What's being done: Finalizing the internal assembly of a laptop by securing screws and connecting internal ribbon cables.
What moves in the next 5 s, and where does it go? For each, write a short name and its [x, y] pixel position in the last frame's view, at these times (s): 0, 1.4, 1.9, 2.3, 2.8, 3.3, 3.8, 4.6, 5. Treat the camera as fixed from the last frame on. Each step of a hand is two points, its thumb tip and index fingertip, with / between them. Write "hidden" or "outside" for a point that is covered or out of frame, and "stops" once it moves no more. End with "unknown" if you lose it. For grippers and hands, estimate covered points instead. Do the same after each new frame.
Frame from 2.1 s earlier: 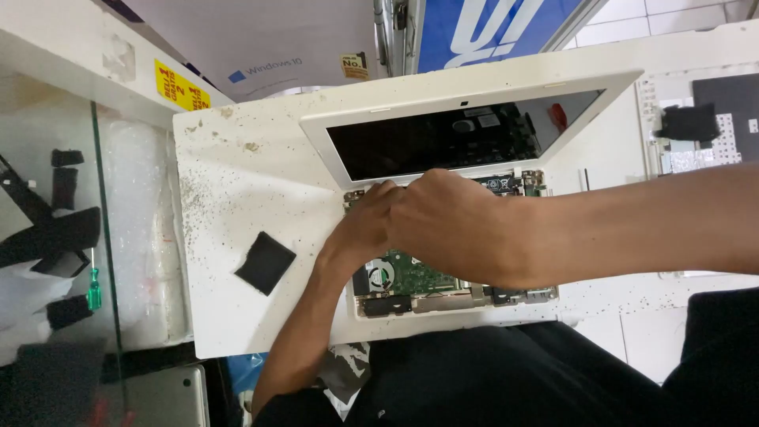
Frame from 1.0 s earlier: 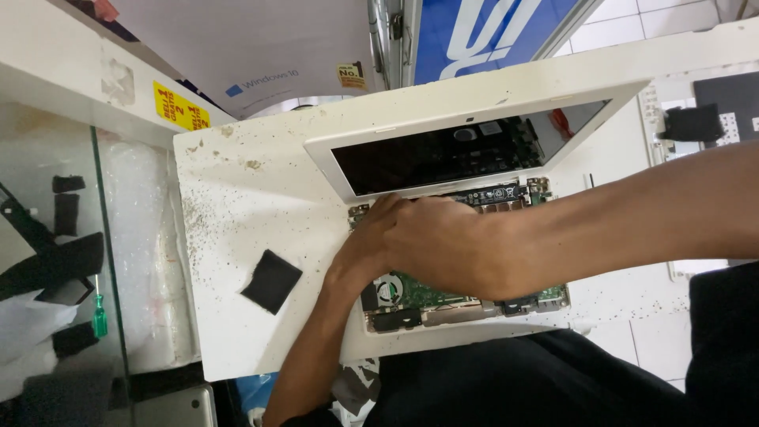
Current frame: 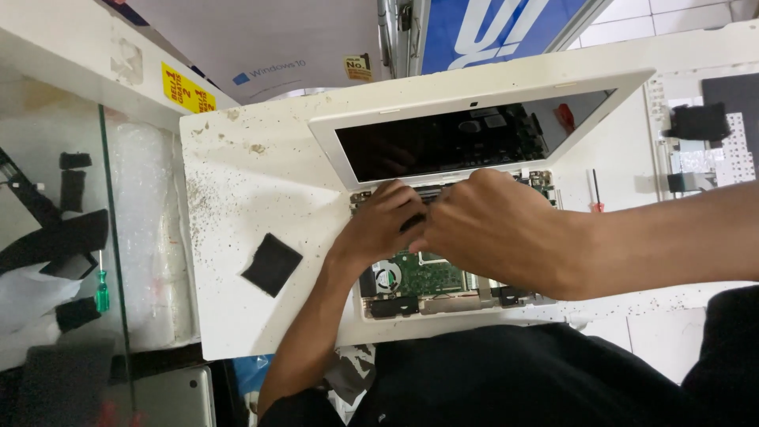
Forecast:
right hand: [467, 227]/[478, 240] [471, 212]/[435, 227] [467, 229]/[452, 229] [466, 227]/[468, 232] [452, 233]/[429, 229] [445, 233]/[417, 236] [457, 243]/[433, 245] [451, 237]/[428, 237] [444, 241]/[426, 238]

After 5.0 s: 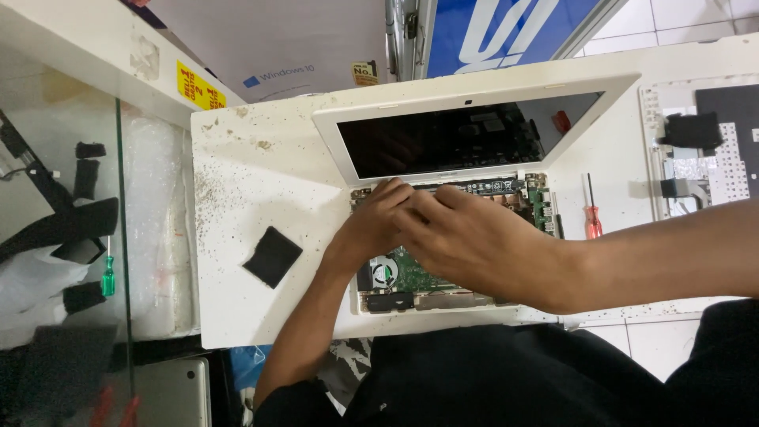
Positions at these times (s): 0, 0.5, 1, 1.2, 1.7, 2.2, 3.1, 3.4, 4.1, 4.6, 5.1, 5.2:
yellow and black screwdriver: hidden hidden hidden hidden hidden hidden hidden hidden [583, 229] [605, 248] [591, 240] [589, 235]
left hand: [428, 223]/[416, 217] [427, 220]/[418, 219] [426, 218]/[412, 222] [430, 222]/[421, 215] [432, 221]/[419, 213] [426, 222]/[422, 211] [424, 216]/[421, 212] [426, 220]/[423, 217] [428, 216]/[424, 222] [430, 222]/[438, 214] [421, 218]/[433, 207] [420, 216]/[432, 208]
right hand: [437, 228]/[421, 224] [447, 235]/[429, 230] [444, 236]/[422, 227] [468, 214]/[469, 221] [462, 213]/[464, 214] [460, 217]/[443, 210] [478, 204]/[473, 211] [506, 216]/[492, 209] [603, 243]/[601, 220] [623, 270]/[629, 244] [607, 255]/[617, 231] [609, 248]/[625, 225]

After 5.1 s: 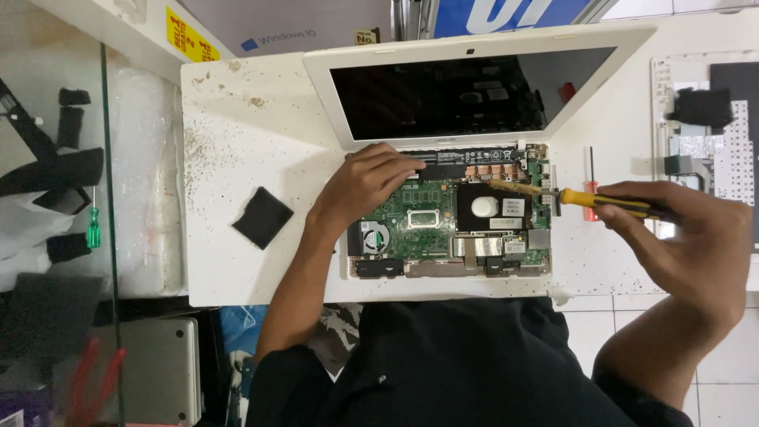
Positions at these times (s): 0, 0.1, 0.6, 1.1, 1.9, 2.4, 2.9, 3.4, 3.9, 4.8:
yellow and black screwdriver: [581, 198] [579, 192] [617, 204] [600, 197] [566, 186] [565, 201] [579, 188] [517, 170] [486, 166] [516, 165]
left hand: [410, 175]/[422, 162] [409, 173]/[422, 163] [411, 175]/[426, 166] [393, 208]/[390, 202] [339, 195]/[346, 177] [388, 216]/[415, 182] [411, 206]/[412, 197] [413, 227]/[428, 209] [403, 233]/[426, 206] [417, 225]/[388, 220]
right hand: [597, 213]/[609, 190] [599, 205]/[618, 182] [662, 184]/[644, 183] [647, 177]/[629, 177] [597, 165]/[581, 167] [583, 154]/[560, 182] [626, 165]/[616, 165] [514, 153]/[542, 156] [481, 150]/[506, 150] [538, 142]/[568, 136]

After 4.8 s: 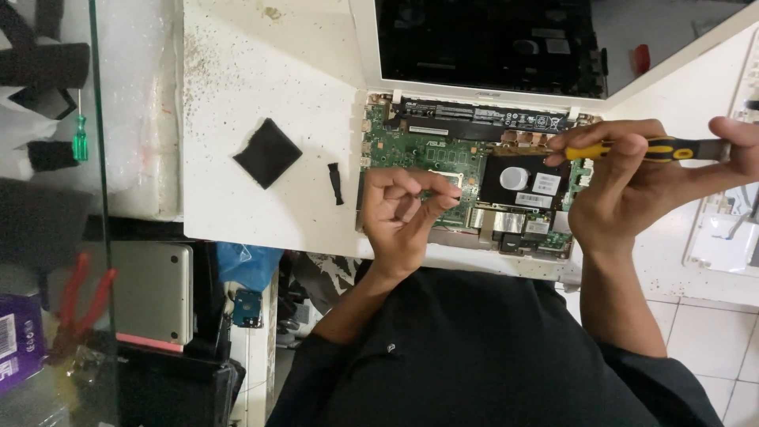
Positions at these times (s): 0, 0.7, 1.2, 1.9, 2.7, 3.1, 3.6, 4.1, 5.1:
yellow and black screwdriver: [599, 149] [564, 142] [523, 134] [439, 116] [392, 101] hidden hidden hidden hidden
left hand: [451, 199]/[418, 189] [419, 163]/[435, 150] [376, 155]/[395, 147] [347, 166]/[376, 133] [355, 159]/[388, 127] [366, 155]/[377, 134] [363, 157]/[382, 165] [366, 154]/[384, 154] [365, 155]/[384, 150]
right hand: [636, 124]/[693, 123] [564, 121]/[606, 123] [516, 118]/[558, 111] [434, 99]/[461, 89] [376, 107]/[399, 93] [399, 114]/[406, 129] [395, 126]/[397, 140] [402, 128]/[408, 133] [408, 123]/[415, 123]

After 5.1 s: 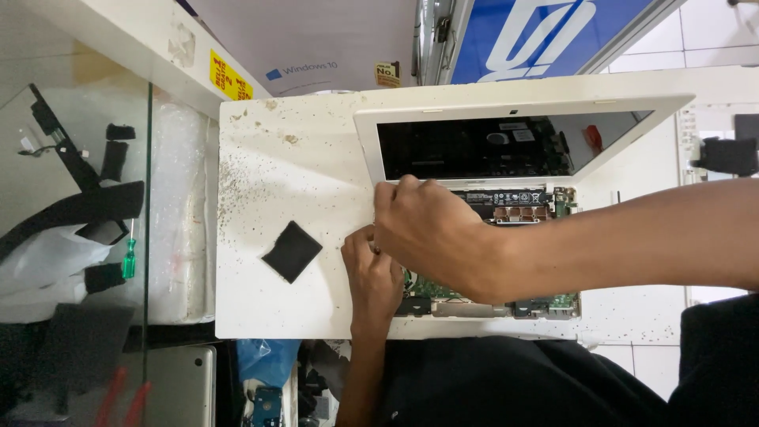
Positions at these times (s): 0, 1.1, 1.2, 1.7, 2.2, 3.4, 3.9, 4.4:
left hand: [384, 246]/[398, 239] [385, 255]/[395, 239] [387, 249]/[400, 235] [386, 251]/[397, 240] [376, 243]/[386, 222] [388, 241]/[399, 219] stops
right hand: [419, 221]/[425, 221] [416, 235]/[416, 239] [409, 236]/[405, 242] [416, 235]/[396, 235] [409, 226]/[422, 225] [438, 219]/[437, 213] [433, 216]/[437, 211] [426, 218]/[432, 207]

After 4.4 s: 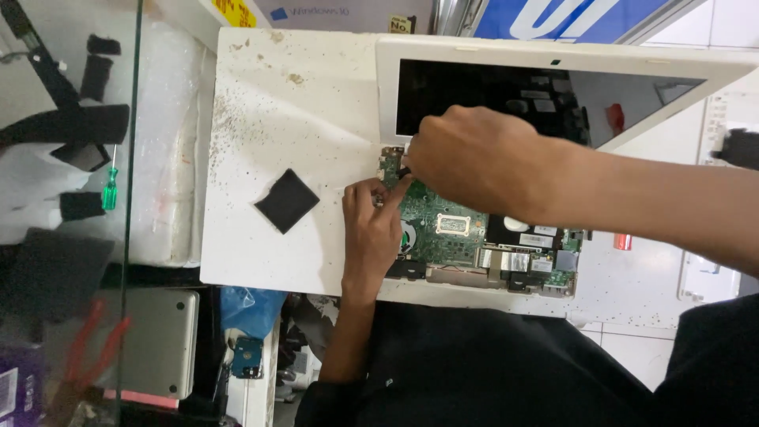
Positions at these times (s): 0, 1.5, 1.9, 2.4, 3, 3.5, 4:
yellow and black screwdriver: hidden hidden [440, 166] [561, 175] [629, 202] [620, 201] [513, 168]
left hand: [387, 198]/[412, 175] [384, 199]/[407, 178] [387, 200]/[401, 181] [392, 214]/[379, 197] [461, 236]/[420, 222] [467, 238]/[428, 214] [374, 199]/[406, 184]
right hand: [439, 171]/[446, 160] [433, 169]/[443, 155] [457, 157]/[451, 159] [586, 191]/[590, 150] [659, 212]/[665, 186] [649, 213]/[657, 182] [522, 167]/[573, 134]

